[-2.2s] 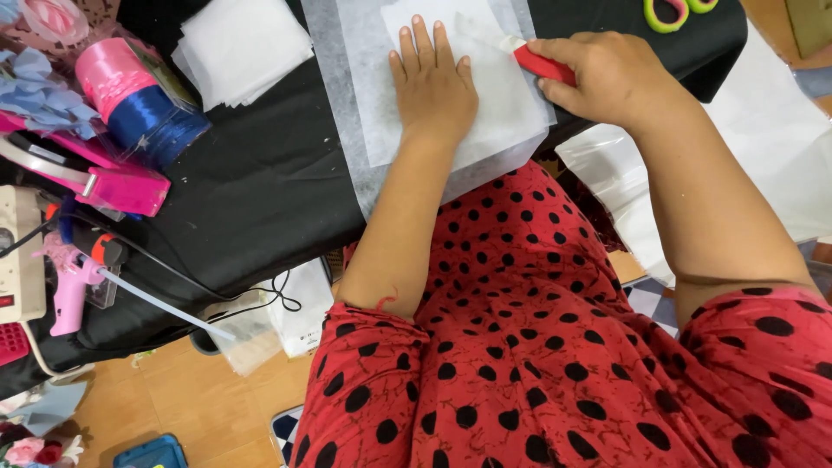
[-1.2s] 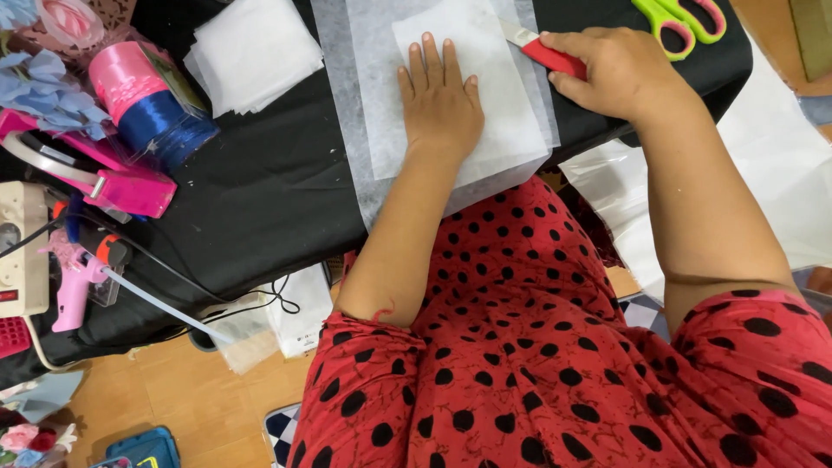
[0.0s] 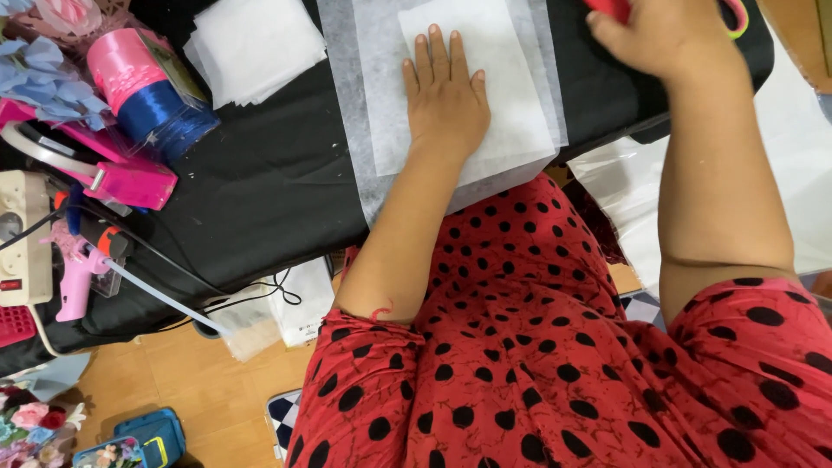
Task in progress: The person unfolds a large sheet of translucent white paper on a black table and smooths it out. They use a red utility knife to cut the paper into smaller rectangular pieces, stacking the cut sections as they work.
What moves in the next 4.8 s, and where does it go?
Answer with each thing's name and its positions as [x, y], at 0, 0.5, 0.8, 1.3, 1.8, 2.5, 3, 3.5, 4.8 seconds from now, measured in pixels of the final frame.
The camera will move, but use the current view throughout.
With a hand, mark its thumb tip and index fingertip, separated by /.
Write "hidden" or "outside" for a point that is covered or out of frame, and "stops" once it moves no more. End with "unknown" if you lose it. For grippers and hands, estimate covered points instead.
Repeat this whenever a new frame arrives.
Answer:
red utility knife: [606, 8] [615, 33] [623, 53] stops
small translucent white paper piece: [491, 75] [491, 75] [492, 86] [467, 101] [468, 145] [448, 141] [448, 122] [479, 118] [493, 216]
left hand: [478, 72]/[452, 34] [480, 72]/[454, 33] [480, 65]/[456, 24] [387, 150]/[412, 72] [416, 161]/[419, 141] [409, 161]/[383, 119] [396, 172]/[350, 102] [434, 151]/[426, 120] [446, 243]/[459, 247]

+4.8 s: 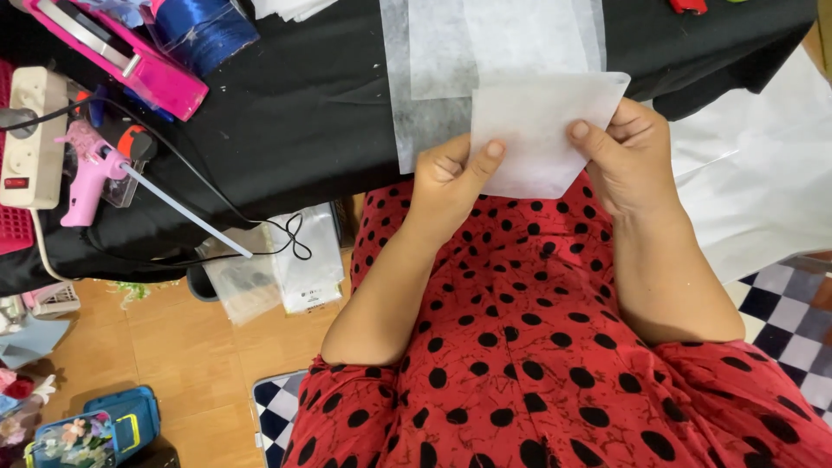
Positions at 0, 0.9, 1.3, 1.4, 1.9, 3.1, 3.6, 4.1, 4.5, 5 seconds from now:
red utility knife: [688, 5] [688, 5] [697, 53] [699, 65] [711, 128] [537, 277] [537, 271] [530, 273] [540, 274] [537, 281]
small translucent white paper piece: [539, 133] [526, 134] [473, 115] [465, 125] [538, 208] [384, 252] [404, 241] [426, 247] [437, 246] [449, 245]
left hand: [495, 145]/[507, 153] [486, 138]/[502, 123] [429, 131]/[449, 117] [421, 136]/[437, 117] [462, 185]/[480, 164] [305, 262]/[325, 232] [326, 248]/[335, 210] [364, 255]/[365, 216] [369, 253]/[363, 215] [385, 251]/[375, 217]
right hand: [566, 122]/[569, 101] [599, 93]/[604, 79] unknown

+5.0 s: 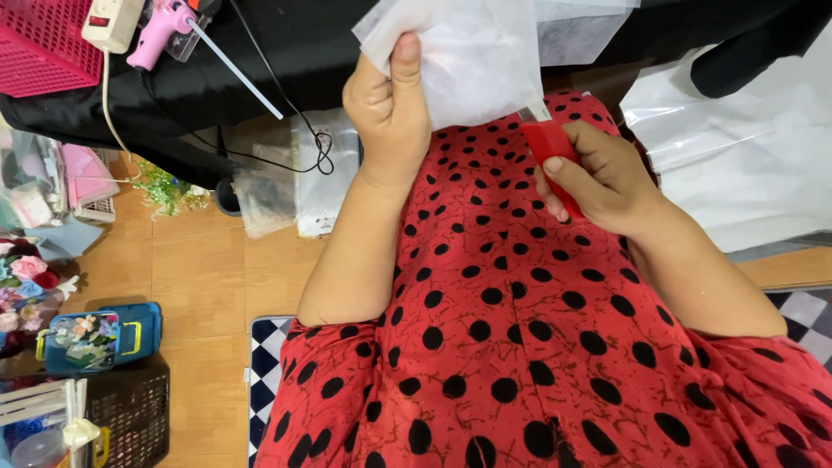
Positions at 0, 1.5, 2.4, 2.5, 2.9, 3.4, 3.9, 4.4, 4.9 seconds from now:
red utility knife: [543, 130] [576, 115] [588, 104] [591, 100] [601, 95] [688, 54] [671, 58] outside outside
small translucent white paper piece: [465, 57] [480, 65] [508, 94] [515, 96] [506, 79] outside outside outside outside
left hand: [406, 45]/[403, 13] [419, 56]/[427, 32] [452, 72]/[470, 59] [458, 76]/[475, 60] [443, 64]/[460, 49] [396, 2]/[412, 2] outside outside [534, 67]/[560, 16]
right hand: [550, 158]/[544, 177] [583, 148]/[571, 151] [590, 135]/[576, 127] [590, 129]/[578, 124] [607, 128]/[597, 116] [673, 93]/[668, 94] [666, 94]/[656, 93] outside outside

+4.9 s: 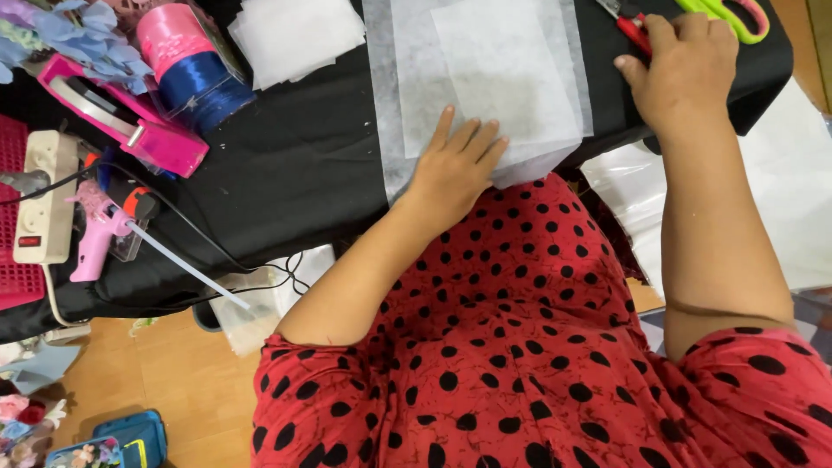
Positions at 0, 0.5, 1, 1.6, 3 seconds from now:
red utility knife: [630, 30] [666, 66] [666, 66] hidden hidden
small translucent white paper piece: [504, 75] [491, 89] [499, 107] [475, 250] [508, 273]
left hand: [487, 183]/[504, 142] [489, 173]/[494, 150] [444, 208]/[449, 180] [413, 219]/[488, 188] [417, 281]/[524, 251]
right hand: [616, 63]/[648, 17] [521, 165]/[513, 150] [517, 168]/[530, 164] [505, 342]/[504, 336] [516, 292]/[543, 269]

